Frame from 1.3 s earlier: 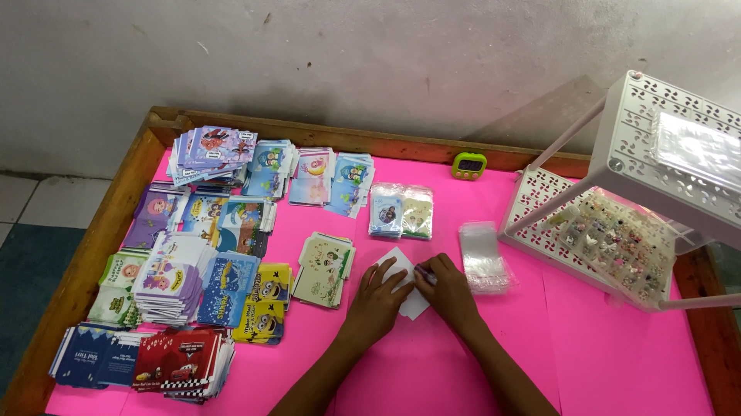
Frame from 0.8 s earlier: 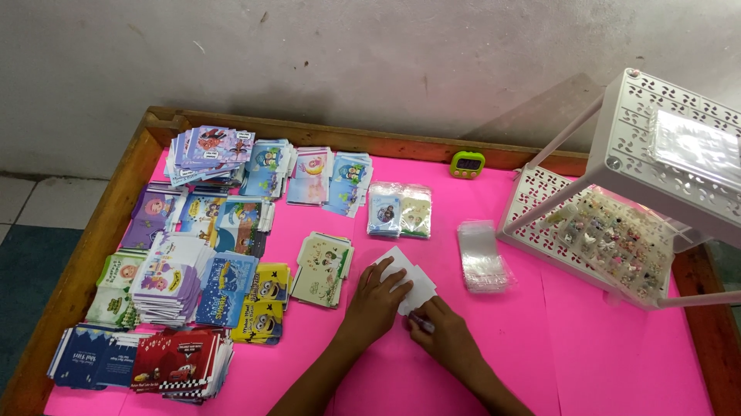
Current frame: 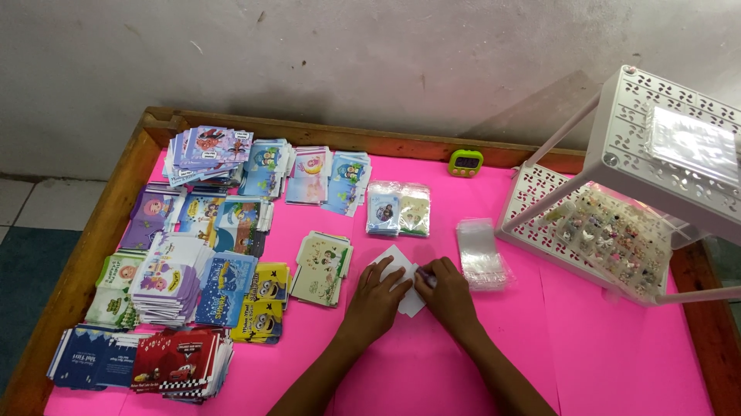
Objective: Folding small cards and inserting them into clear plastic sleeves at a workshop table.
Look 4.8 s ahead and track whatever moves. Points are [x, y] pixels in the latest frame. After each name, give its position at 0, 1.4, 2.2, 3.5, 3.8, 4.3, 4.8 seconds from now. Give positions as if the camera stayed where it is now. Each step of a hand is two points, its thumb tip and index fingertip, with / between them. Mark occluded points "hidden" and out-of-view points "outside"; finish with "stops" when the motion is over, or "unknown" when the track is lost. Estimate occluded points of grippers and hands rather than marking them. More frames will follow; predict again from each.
small purple glue stick: [426, 277] [515, 299] stops
left hand: [393, 295]/[408, 282] [416, 335]/[416, 289] [414, 310]/[417, 293] [409, 310]/[413, 300] [407, 311]/[417, 302] [404, 316]/[414, 315] [404, 319]/[416, 318]
right hand: [418, 277]/[425, 275] [501, 305]/[515, 292] [456, 310]/[456, 303] [428, 314]/[432, 311] [428, 314]/[431, 311] [428, 314]/[433, 311] [433, 310]/[436, 303]

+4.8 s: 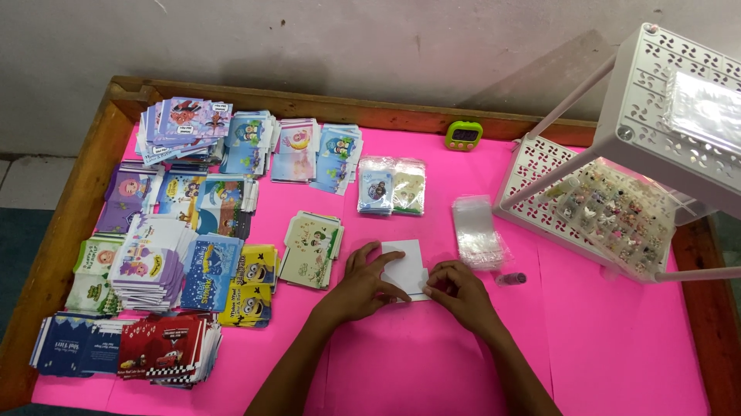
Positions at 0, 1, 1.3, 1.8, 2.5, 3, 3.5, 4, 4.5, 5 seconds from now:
white paper envelope card: [403, 269] [404, 270] [403, 266] [404, 266] [404, 269] [404, 268] [404, 270] [409, 291] stops
left hand: [395, 301]/[408, 300] [388, 304]/[406, 295] [387, 304]/[403, 289] [388, 304]/[403, 291] [387, 299]/[403, 292] [387, 304]/[406, 278] [407, 301]/[408, 277] [410, 284]/[407, 261] [398, 276]/[404, 274] [400, 274]/[408, 271]
right hand: [425, 292]/[429, 285] [403, 308]/[417, 326] [394, 302]/[407, 318] [403, 304]/[415, 316] [417, 304]/[424, 318] [408, 305]/[420, 316] [438, 291]/[439, 284] [422, 291]/[423, 259] [423, 291]/[423, 272] [433, 290]/[424, 271]

